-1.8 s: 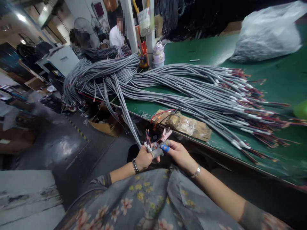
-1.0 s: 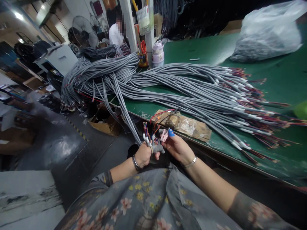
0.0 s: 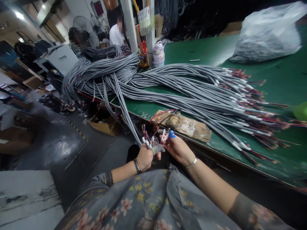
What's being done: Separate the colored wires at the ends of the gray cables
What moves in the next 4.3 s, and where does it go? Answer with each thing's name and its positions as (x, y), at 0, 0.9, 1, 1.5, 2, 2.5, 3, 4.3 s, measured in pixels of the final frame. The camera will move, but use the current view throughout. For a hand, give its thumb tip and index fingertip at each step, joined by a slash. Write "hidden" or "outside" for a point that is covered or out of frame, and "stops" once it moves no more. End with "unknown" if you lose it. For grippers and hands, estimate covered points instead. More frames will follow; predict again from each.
left hand: (164, 143)/(161, 152) (162, 145)/(159, 155) (162, 145)/(159, 155) (160, 149)/(160, 149) (161, 145)/(161, 145) (158, 147)/(159, 147) (161, 144)/(158, 153) (157, 154)/(162, 155)
right hand: (170, 131)/(161, 135) (163, 146)/(165, 149) (163, 145)/(165, 149) (167, 133)/(164, 139) (169, 128)/(162, 133) (173, 128)/(165, 135) (165, 147)/(164, 150) (152, 167)/(158, 166)

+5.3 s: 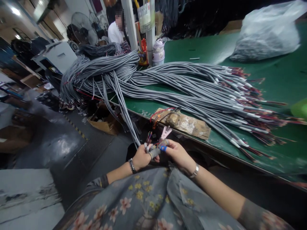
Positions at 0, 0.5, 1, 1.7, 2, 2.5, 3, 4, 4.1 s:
left hand: (163, 150)/(158, 157) (162, 148)/(156, 155) (161, 146)/(156, 155) (163, 151)/(157, 157) (162, 149)/(156, 156) (158, 145)/(154, 153) (155, 143)/(154, 150) (157, 145)/(153, 152) (158, 147)/(154, 154)

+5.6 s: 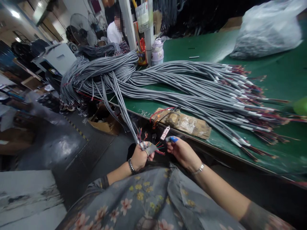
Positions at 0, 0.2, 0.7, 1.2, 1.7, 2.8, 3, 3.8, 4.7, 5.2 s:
left hand: (157, 145)/(153, 152) (161, 146)/(156, 152) (163, 146)/(158, 150) (163, 146)/(157, 152) (163, 144)/(158, 152) (162, 145)/(157, 153) (161, 143)/(158, 152) stops
right hand: (169, 137)/(168, 141) (168, 131)/(162, 137) (168, 126)/(162, 132) (171, 125)/(163, 133) (168, 130)/(164, 136) (168, 129)/(163, 133) (168, 129)/(163, 132) (168, 127)/(163, 131) (168, 128)/(163, 132) (167, 129)/(163, 131)

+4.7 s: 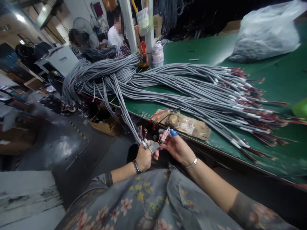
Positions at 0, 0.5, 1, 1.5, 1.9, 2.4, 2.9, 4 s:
left hand: (160, 141)/(156, 151) (161, 142)/(156, 151) (160, 143)/(156, 152) (168, 155)/(160, 160) (165, 149)/(159, 157) (161, 147)/(157, 156) (163, 148)/(158, 156) (162, 145)/(157, 150)
right hand: (168, 129)/(163, 133) (166, 130)/(163, 132) (170, 132)/(162, 137) (159, 147)/(161, 149) (163, 147)/(165, 149) (162, 143)/(166, 147) (160, 144)/(162, 145) (169, 126)/(163, 134)

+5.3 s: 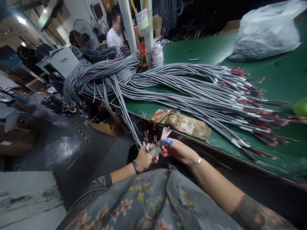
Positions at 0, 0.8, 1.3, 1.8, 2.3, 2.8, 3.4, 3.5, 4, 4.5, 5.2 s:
left hand: (163, 148)/(157, 156) (161, 144)/(158, 152) (161, 149)/(159, 157) (158, 145)/(158, 152) (157, 145)/(156, 152) (160, 144)/(159, 150) (164, 145)/(159, 152) (164, 145)/(159, 152) (161, 146)/(160, 152) (162, 143)/(160, 151) (164, 147)/(160, 154)
right hand: (164, 140)/(163, 144) (161, 147)/(162, 147) (156, 144)/(159, 147) (156, 144)/(160, 147) (157, 146)/(161, 148) (167, 128)/(161, 135) (166, 128)/(162, 134) (167, 128)/(162, 135) (166, 130)/(162, 135) (169, 127)/(161, 133) (170, 127)/(162, 134)

